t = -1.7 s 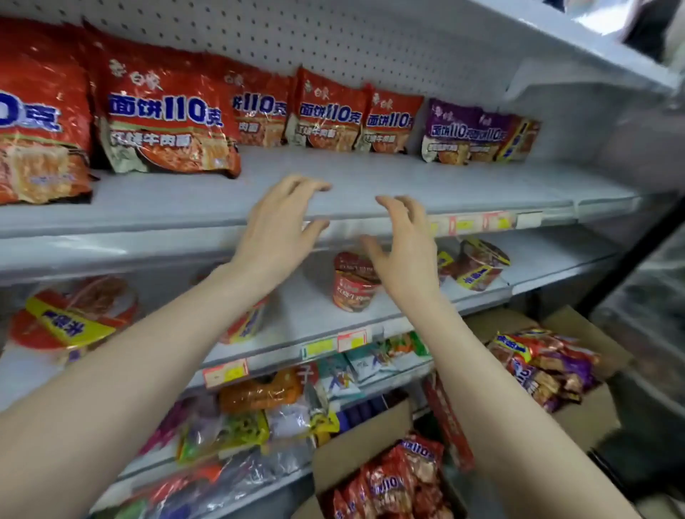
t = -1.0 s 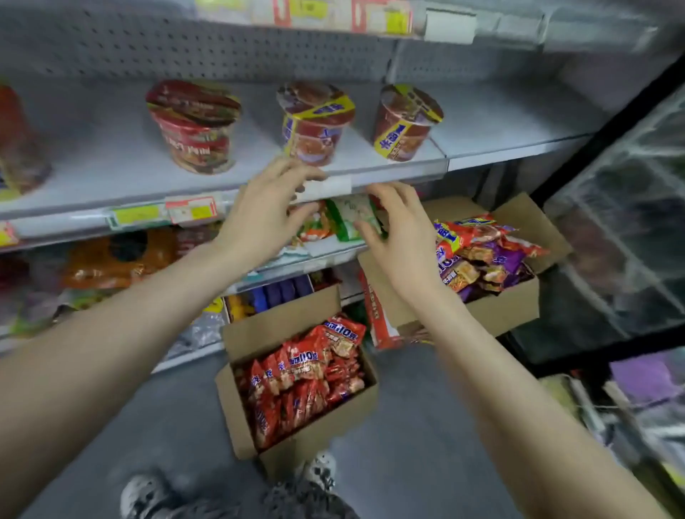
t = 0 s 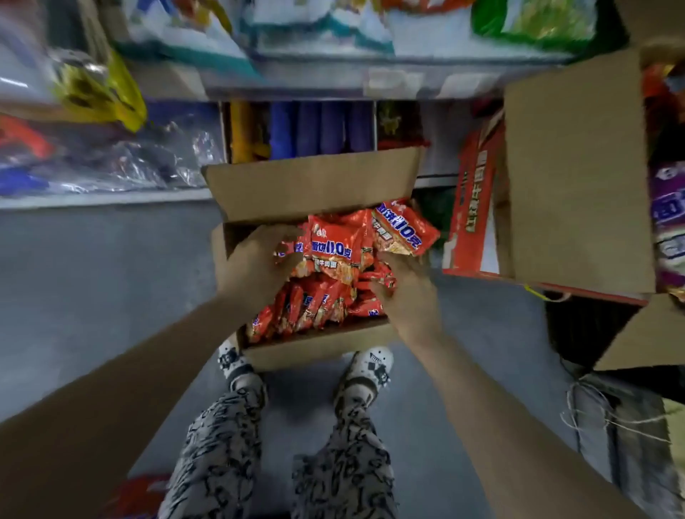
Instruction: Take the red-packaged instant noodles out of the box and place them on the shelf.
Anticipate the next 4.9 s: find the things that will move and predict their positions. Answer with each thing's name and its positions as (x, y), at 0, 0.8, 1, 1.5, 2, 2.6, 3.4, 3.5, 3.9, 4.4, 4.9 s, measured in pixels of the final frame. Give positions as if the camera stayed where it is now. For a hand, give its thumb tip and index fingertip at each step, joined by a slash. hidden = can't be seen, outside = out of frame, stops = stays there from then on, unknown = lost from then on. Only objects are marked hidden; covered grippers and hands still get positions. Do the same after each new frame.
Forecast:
red instant noodle packet: (332, 249) (330, 253) (329, 256) (323, 266) (302, 275) (294, 273) (214, 258) (181, 255) hidden hidden hidden
red instant noodle packet: (362, 233) (362, 233) (362, 233) (362, 233) (348, 241) (349, 244) (376, 210) (404, 188) hidden hidden hidden
left hand: (299, 255)/(301, 235) (309, 266)/(308, 249) (306, 270)/(303, 254) (313, 276)/(297, 231) (292, 282)/(275, 249) (285, 283)/(269, 250) (174, 309)/(114, 209) (106, 331)/(6, 177) unknown
right hand: (373, 284)/(380, 254) (340, 240)/(345, 223) (334, 251)/(342, 232) (333, 255)/(333, 241) (356, 245)/(357, 221) (354, 251)/(354, 221) (392, 228)/(387, 147) (418, 215)/(407, 99) unknown

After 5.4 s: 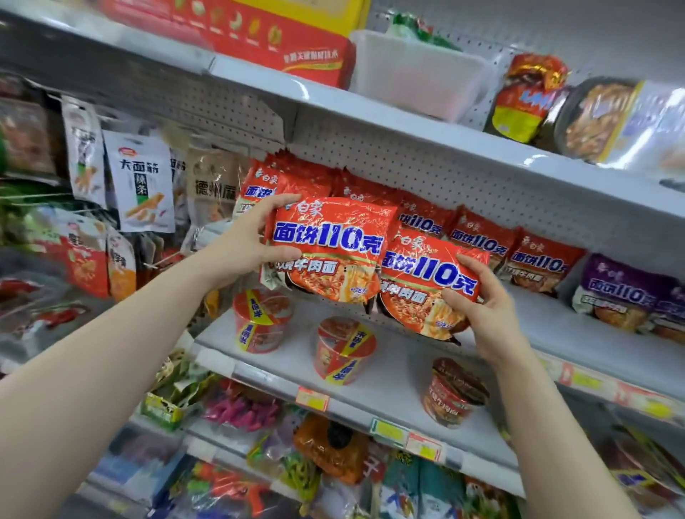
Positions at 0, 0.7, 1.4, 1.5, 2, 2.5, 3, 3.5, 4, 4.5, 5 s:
red instant noodle packet: (329, 246) (365, 204) (374, 211) (376, 212) (413, 227) (447, 247) (430, 233) stops
red instant noodle packet: (428, 282) (447, 242) (425, 227) (424, 229) (421, 198) (421, 198) (421, 198) (421, 198) (421, 198) hidden hidden
left hand: (301, 254)/(301, 198) (346, 210)/(345, 165) (357, 213)/(358, 176) (360, 214)/(361, 178) (396, 231)/(400, 194) (428, 249)/(435, 211) (413, 255)/(429, 237) (407, 253)/(420, 247) (408, 253)/(419, 248) (439, 269)/(449, 249) (469, 381)/(489, 369)
right hand: (442, 291)/(457, 258) (463, 250)/(476, 223) (432, 234)/(439, 217) (431, 235)/(439, 220) (458, 215)/(462, 209) (459, 255)/(471, 244) (438, 240)/(455, 228) (436, 262)/(427, 246) (445, 263)/(435, 240) (464, 290)/(466, 262) (504, 438)/(511, 405)

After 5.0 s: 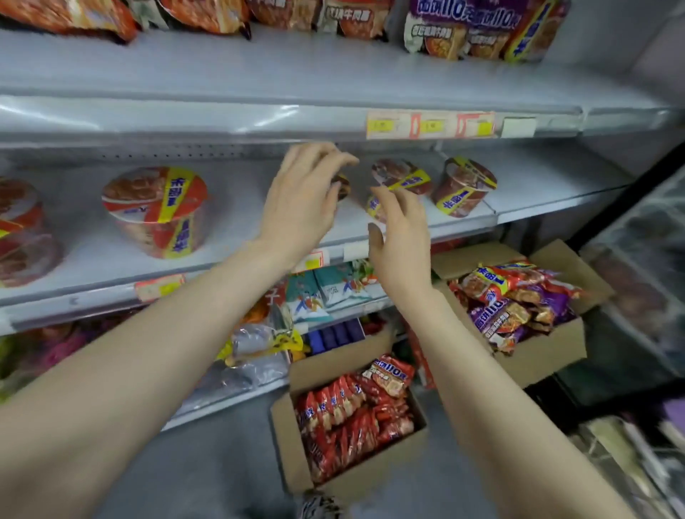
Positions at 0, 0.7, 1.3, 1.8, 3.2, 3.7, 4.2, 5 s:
red instant noodle packet: hidden (334, 448) (334, 448) (327, 447) (355, 418) (350, 404) (355, 395) (386, 355)
red instant noodle packet: (389, 376) (389, 376) (389, 376) (389, 376) (390, 375) (391, 380) (391, 385) (437, 355)
left hand: (328, 187)/(346, 162) (384, 353)/(395, 335) (345, 418)/(347, 403) (320, 445)/(321, 430) (347, 412)/(343, 406) (341, 398)/(336, 395) (339, 387)/(338, 386) (357, 342)/(354, 339)
right hand: (378, 227)/(377, 191) (435, 378)/(430, 354) (377, 431)/(375, 415) (331, 448)/(336, 437) (391, 396)/(398, 386) unknown

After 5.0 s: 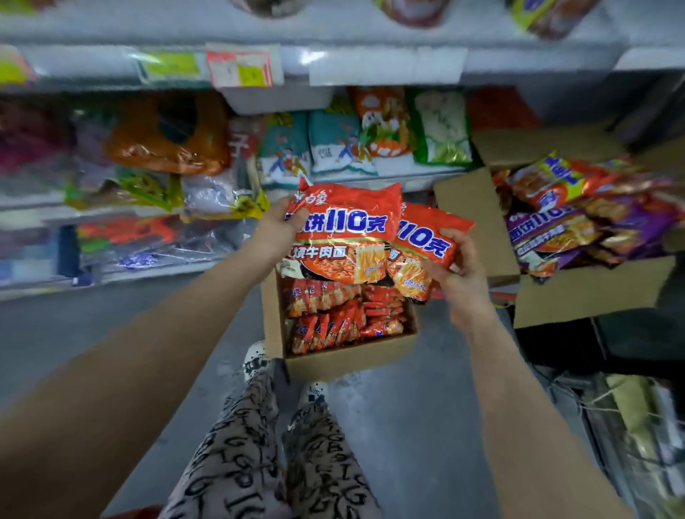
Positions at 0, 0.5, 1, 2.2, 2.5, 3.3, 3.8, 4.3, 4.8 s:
red instant noodle packet: (342, 232) (287, 77) hidden hidden hidden hidden hidden hidden hidden
red instant noodle packet: (422, 248) (461, 115) hidden hidden hidden hidden hidden hidden hidden
left hand: (306, 208)/(307, 203) (184, 9)/(201, 15) unknown
right hand: (422, 267)/(438, 237) (457, 151)/(483, 78) unknown

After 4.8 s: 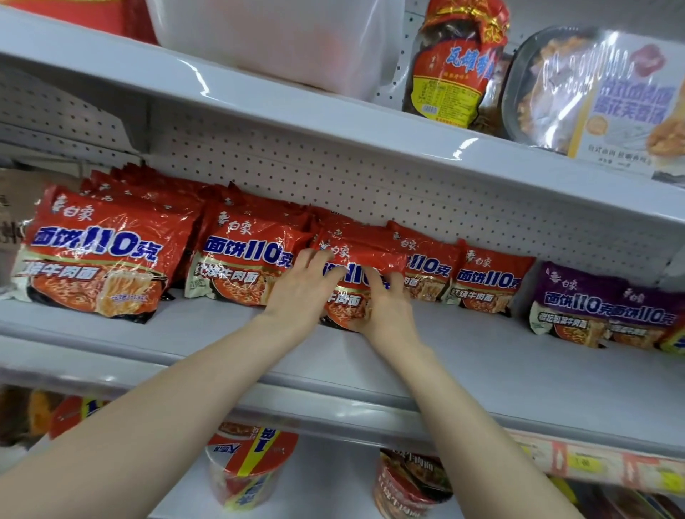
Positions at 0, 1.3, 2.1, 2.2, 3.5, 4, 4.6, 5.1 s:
left hand: (318, 305)/(341, 261) (467, 485)/(474, 448) outside outside outside outside outside outside
right hand: (346, 320)/(366, 266) (517, 505)/(528, 453) outside outside outside outside outside outside

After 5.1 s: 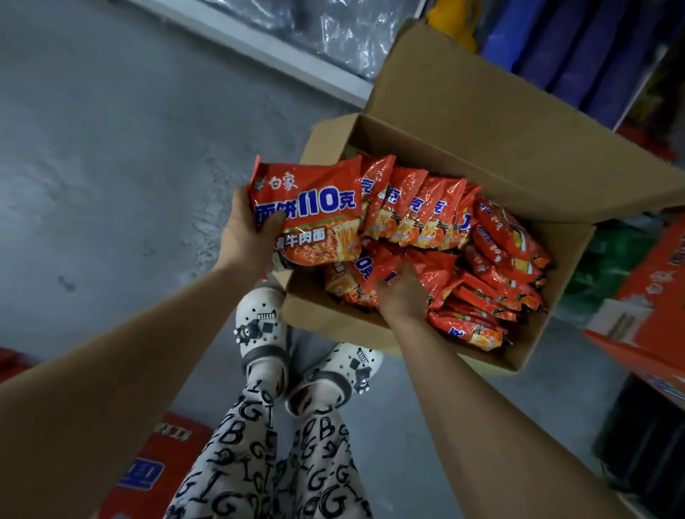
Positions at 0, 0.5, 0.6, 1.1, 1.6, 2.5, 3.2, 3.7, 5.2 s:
red instant noodle packet: (362, 275) (350, 270) (347, 268) (390, 283) outside hidden hidden hidden hidden
right hand: (378, 272)/(396, 263) (345, 264)/(383, 259) (338, 260)/(378, 256) (416, 278)/(428, 256) outside unknown

